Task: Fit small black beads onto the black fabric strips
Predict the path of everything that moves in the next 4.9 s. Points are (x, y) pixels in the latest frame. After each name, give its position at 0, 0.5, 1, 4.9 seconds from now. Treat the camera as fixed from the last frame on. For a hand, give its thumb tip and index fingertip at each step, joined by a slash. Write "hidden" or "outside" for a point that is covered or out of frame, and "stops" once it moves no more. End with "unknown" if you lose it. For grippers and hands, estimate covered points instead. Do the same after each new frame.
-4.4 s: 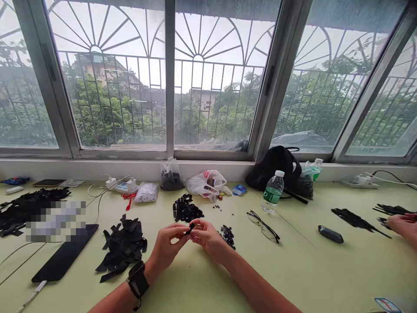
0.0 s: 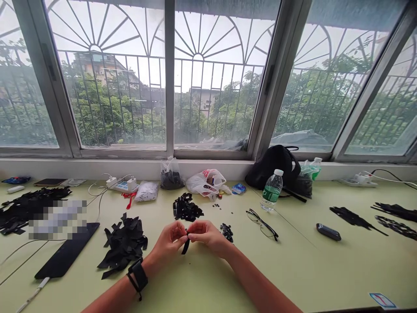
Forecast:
left hand: (191, 237)/(186, 237) (191, 236)/(185, 234) (188, 231)/(189, 230) (142, 281)/(147, 270)
right hand: (191, 239)/(188, 234) (189, 236)/(188, 231) (190, 236)/(187, 224) (189, 245)/(184, 245)

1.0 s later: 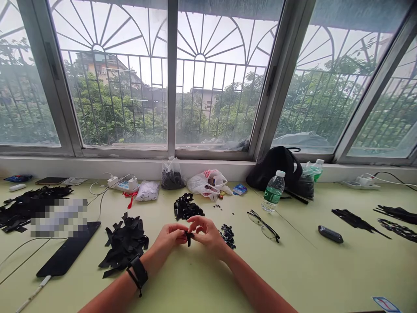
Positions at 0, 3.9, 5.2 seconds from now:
left hand: (189, 231)/(190, 231) (143, 281)/(148, 270) (187, 225)/(190, 222)
right hand: (191, 236)/(188, 224) (189, 245)/(185, 245) (224, 237)/(220, 237)

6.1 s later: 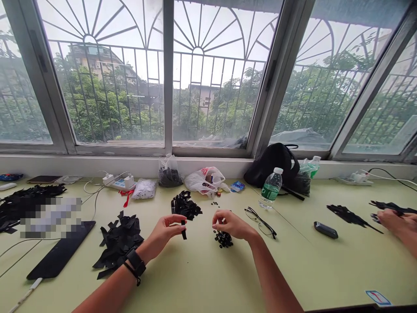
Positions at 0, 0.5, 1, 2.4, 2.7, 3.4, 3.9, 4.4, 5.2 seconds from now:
right hand: (214, 227)/(215, 228) (193, 227)/(195, 223) (192, 230)/(194, 226) (190, 232)/(191, 226) (190, 236)/(190, 226) (192, 232)/(192, 224) (192, 230)/(192, 223) (189, 232)/(190, 225) (188, 231)/(189, 225)

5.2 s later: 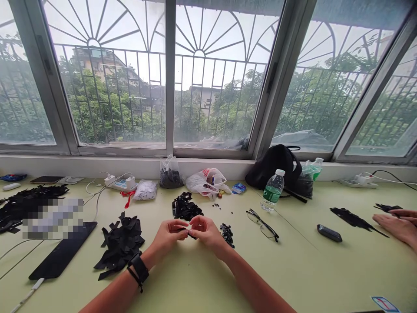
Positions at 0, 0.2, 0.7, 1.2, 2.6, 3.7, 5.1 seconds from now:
black fabric strip: (190, 234) (184, 234) (183, 231) (182, 230) (182, 228) (181, 231) (181, 232)
right hand: (189, 233)/(191, 227) (189, 235)/(189, 232) (216, 220)/(216, 222) (224, 226)/(223, 226) (200, 220)/(203, 220) (189, 231)/(190, 230) (191, 233)/(191, 232)

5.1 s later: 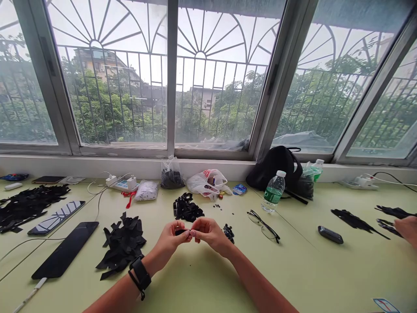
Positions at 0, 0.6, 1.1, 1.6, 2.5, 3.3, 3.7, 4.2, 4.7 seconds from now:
black fabric strip: (182, 232) (190, 229) (189, 234) (192, 230) (191, 233) (190, 229) (190, 227) (189, 227) hidden
left hand: (192, 232)/(187, 232) (191, 228)/(188, 225) (191, 226)/(192, 228) (190, 228)/(193, 230) (190, 232)/(192, 233) (189, 228)/(188, 227) (190, 228)/(189, 225) (185, 222)/(185, 223) (188, 226)/(188, 228)
right hand: (192, 233)/(192, 232) (191, 230)/(192, 230) (193, 230)/(193, 229) (193, 231)/(192, 230) (192, 234)/(190, 233) (192, 230)/(194, 227) (194, 226)/(194, 225) (198, 229)/(193, 231) (196, 223)/(195, 216)

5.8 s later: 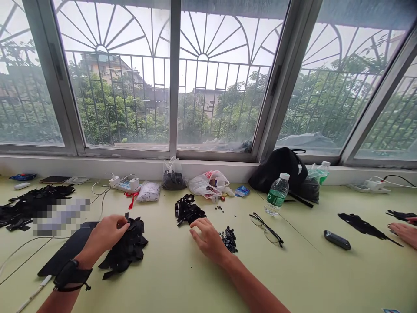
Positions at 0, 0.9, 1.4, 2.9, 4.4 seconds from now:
black fabric strip: hidden (179, 226) (179, 231) (187, 244) (187, 241)
left hand: (130, 224)/(128, 228) (183, 228)/(184, 222) (179, 228)/(184, 222) (191, 241)/(191, 233) (189, 234)/(189, 230)
right hand: (193, 231)/(190, 230) (224, 227)/(223, 229) (226, 231)/(224, 232) (193, 239)/(192, 237) (194, 241)/(189, 247)

